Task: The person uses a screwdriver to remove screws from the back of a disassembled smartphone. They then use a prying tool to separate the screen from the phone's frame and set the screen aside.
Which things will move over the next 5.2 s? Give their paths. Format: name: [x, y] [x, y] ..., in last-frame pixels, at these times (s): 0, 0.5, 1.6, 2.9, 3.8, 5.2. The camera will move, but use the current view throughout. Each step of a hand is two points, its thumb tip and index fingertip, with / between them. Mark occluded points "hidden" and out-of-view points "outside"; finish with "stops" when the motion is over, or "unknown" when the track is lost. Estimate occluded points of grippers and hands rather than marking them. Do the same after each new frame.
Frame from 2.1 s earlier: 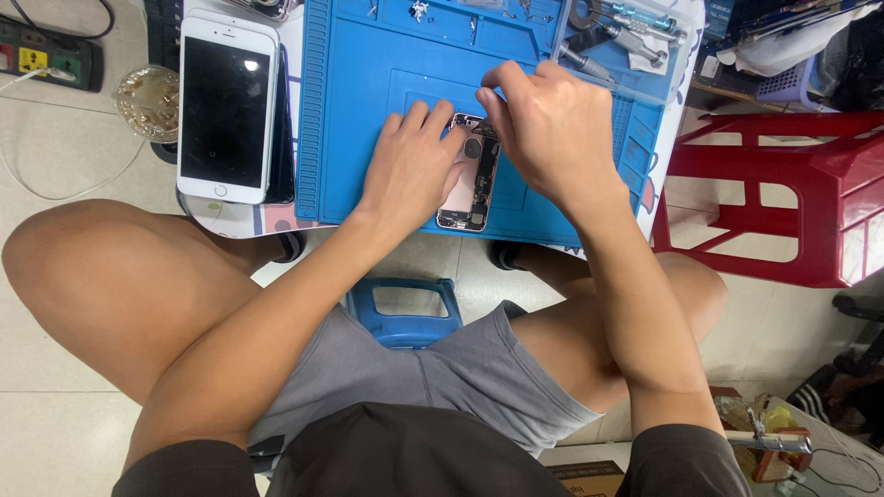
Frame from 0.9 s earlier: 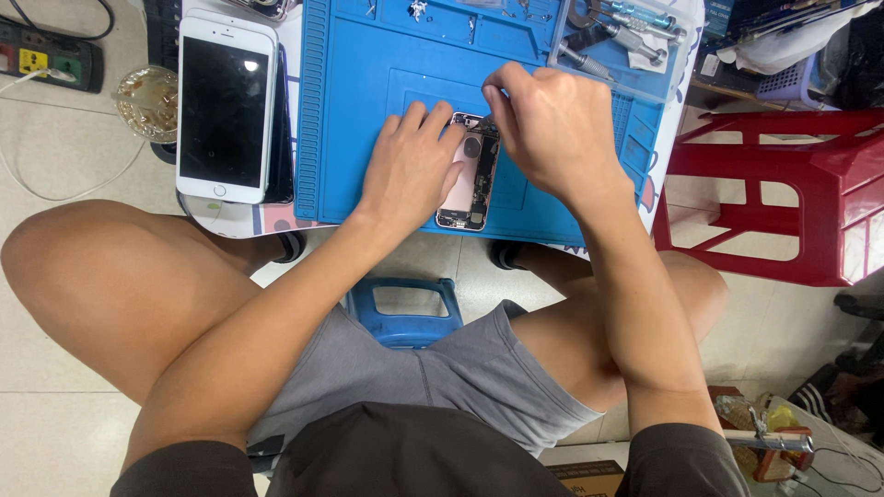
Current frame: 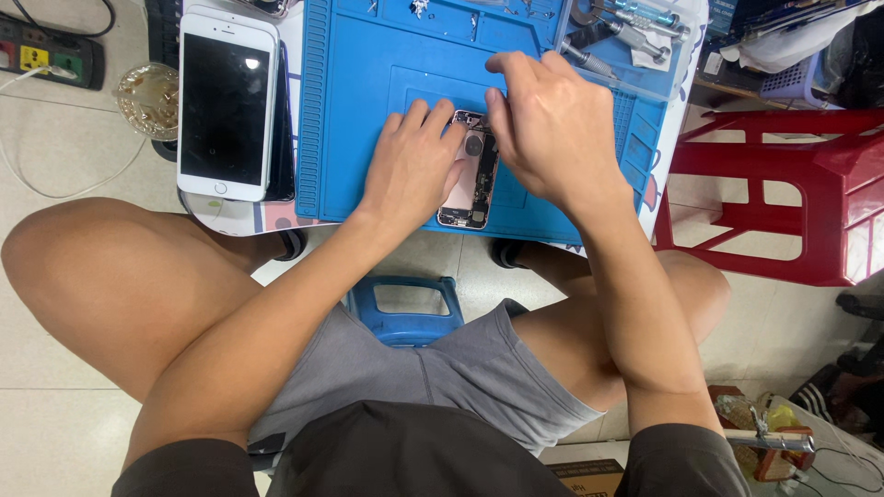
rose-gold opened phone housing: [468, 171] [465, 172] [471, 171] [466, 174] [456, 175] [505, 181]
silver screwdriver with gold cap: hidden hidden hidden [544, 113] [489, 121] [615, 129]
left hand: [462, 160]/[453, 139] [461, 159]/[454, 140] [461, 160]/[454, 140] [459, 159]/[460, 126] [455, 167]/[447, 122] [405, 80]/[417, 88]
right hand: [496, 91]/[498, 76] [494, 101]/[493, 85] [498, 91]/[506, 88] [524, 96]/[506, 107] [484, 132]/[480, 128] [614, 106]/[583, 117]

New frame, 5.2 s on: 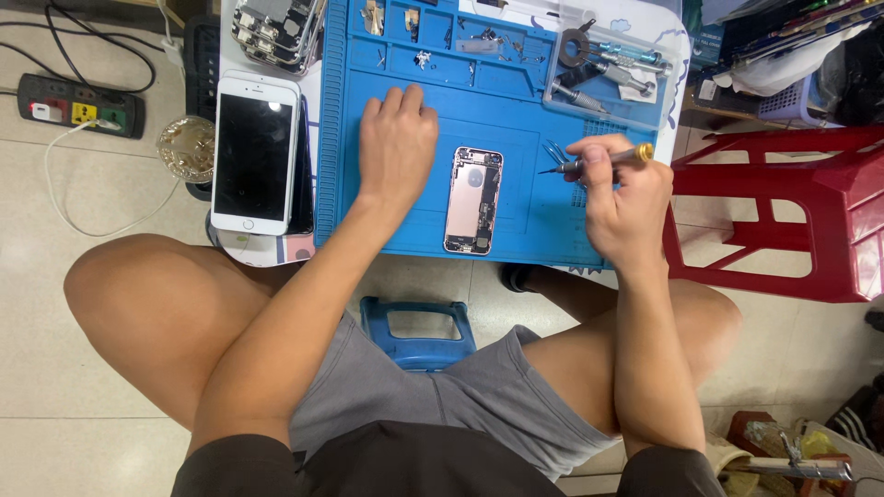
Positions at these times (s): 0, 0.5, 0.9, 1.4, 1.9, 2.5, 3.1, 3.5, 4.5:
silver screwdriver with gold cap: [597, 162] [588, 148] [594, 151] [580, 170] [571, 174] [572, 172] [573, 170] [571, 170] [566, 157]
left hand: [410, 123]/[420, 130] [419, 118]/[423, 123] [476, 141]/[483, 149] [486, 151]/[500, 158] [489, 153]/[504, 158] [489, 153]/[503, 158] [492, 156]/[505, 161] [491, 156]/[507, 161] [481, 175]/[475, 153]
right hand: [593, 142]/[569, 151] [594, 130]/[561, 140] [551, 146]/[556, 139] [533, 162]/[536, 156] [523, 165]/[530, 160] [524, 163]/[529, 157] [524, 163]/[527, 158] [523, 163]/[528, 157] [520, 152]/[524, 146]

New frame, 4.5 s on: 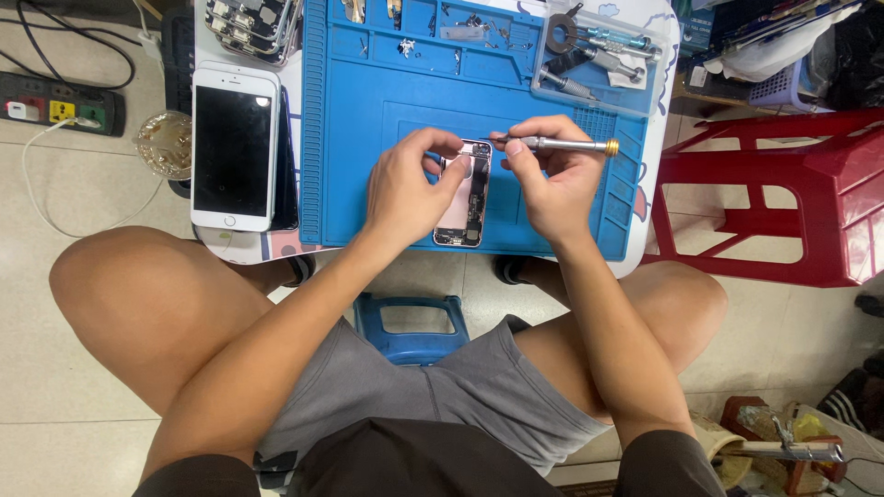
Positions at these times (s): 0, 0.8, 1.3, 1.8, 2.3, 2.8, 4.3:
silver screwdriver with gold cap: [552, 144] [493, 147] [492, 147] [489, 147] [480, 138] [470, 133] hidden
left hand: [467, 164]/[461, 142] [449, 194]/[440, 142] [448, 195]/[440, 141] [449, 194]/[440, 142] [446, 195]/[439, 142] [436, 128]/[448, 103] [483, 129]/[485, 130]
right hand: [506, 140]/[509, 134] [466, 154]/[465, 147] [465, 154]/[464, 149] [463, 154]/[462, 150] [458, 148]/[461, 146] [456, 148]/[464, 141] [456, 135]/[481, 144]

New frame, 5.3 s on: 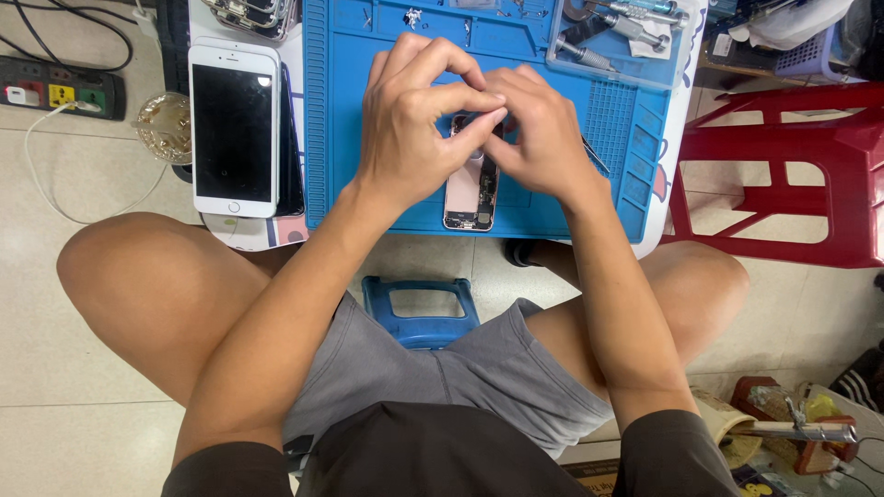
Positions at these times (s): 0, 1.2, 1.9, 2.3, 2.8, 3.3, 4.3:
left hand: [503, 104]/[499, 110] [498, 102]/[495, 108] [495, 100]/[490, 109] [497, 102]/[491, 108] [503, 98]/[509, 77] [468, 124]/[460, 80] [467, 128]/[463, 106]
right hand: [478, 119]/[485, 119] [469, 123]/[465, 121] [468, 123]/[467, 122] [470, 117]/[478, 124] [489, 114]/[484, 114] [633, 54]/[627, 44] [613, 35]/[602, 21]

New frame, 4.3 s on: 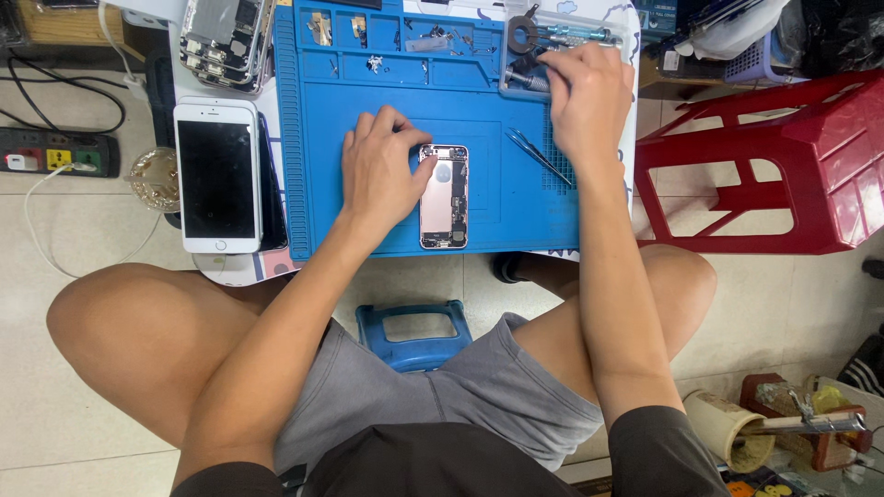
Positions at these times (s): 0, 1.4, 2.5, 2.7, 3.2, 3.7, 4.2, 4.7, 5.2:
rose-gold opened phone housing: [443, 197] [436, 195] [435, 191] [442, 188] [328, 89] outside [230, 2] stops
small white smartphone: hidden hidden [364, 194] [364, 194] [364, 194] [364, 194] [371, 193] [370, 196] [432, 191]
left hand: [433, 156]/[428, 137] [259, 178]/[169, 120] [273, 164]/[194, 114] [269, 168]/[194, 117] [289, 161]/[205, 102] [292, 156]/[233, 110] [378, 175]/[329, 117] [388, 183]/[344, 136] [440, 159]/[437, 134]
right hand: [553, 64]/[542, 53] [413, 204]/[447, 139] [426, 223]/[450, 147] [432, 216]/[456, 143] [313, 120]/[347, 45] outside [352, 49]/[379, 26] [536, 161]/[550, 142] [562, 166]/[568, 157]

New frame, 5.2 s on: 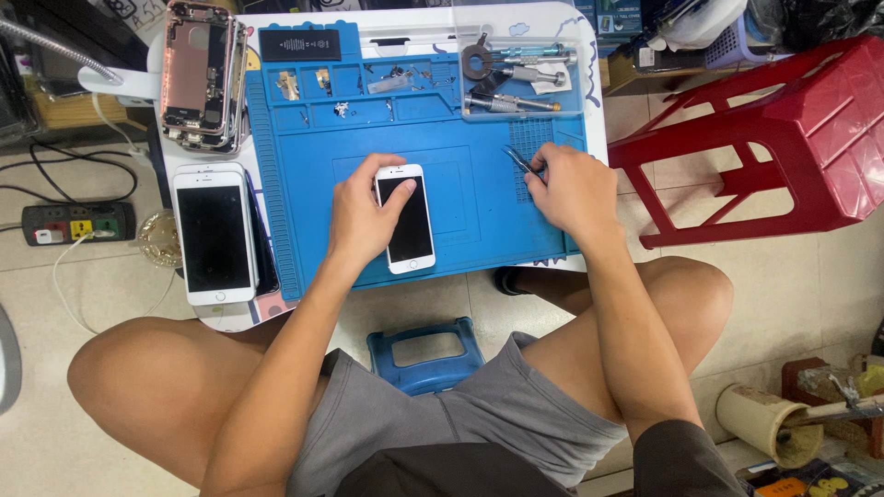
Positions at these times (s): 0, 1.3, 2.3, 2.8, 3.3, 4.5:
blue metal tweezers: [525, 164] [525, 164] [520, 163] [480, 172] hidden hidden
small white smartphone: [406, 218] [420, 224] [420, 216] [427, 219] [427, 212] [420, 205]
left hand: [407, 188]/[401, 165] [409, 180]/[408, 160] [464, 259]/[438, 179] [461, 238]/[427, 190] [458, 232]/[433, 173] [450, 216]/[414, 175]
right hand: [529, 179]/[534, 170] [442, 216]/[466, 249] [499, 166]/[512, 153] [472, 184]/[469, 178] [446, 215]/[432, 212] [447, 212]/[426, 209]

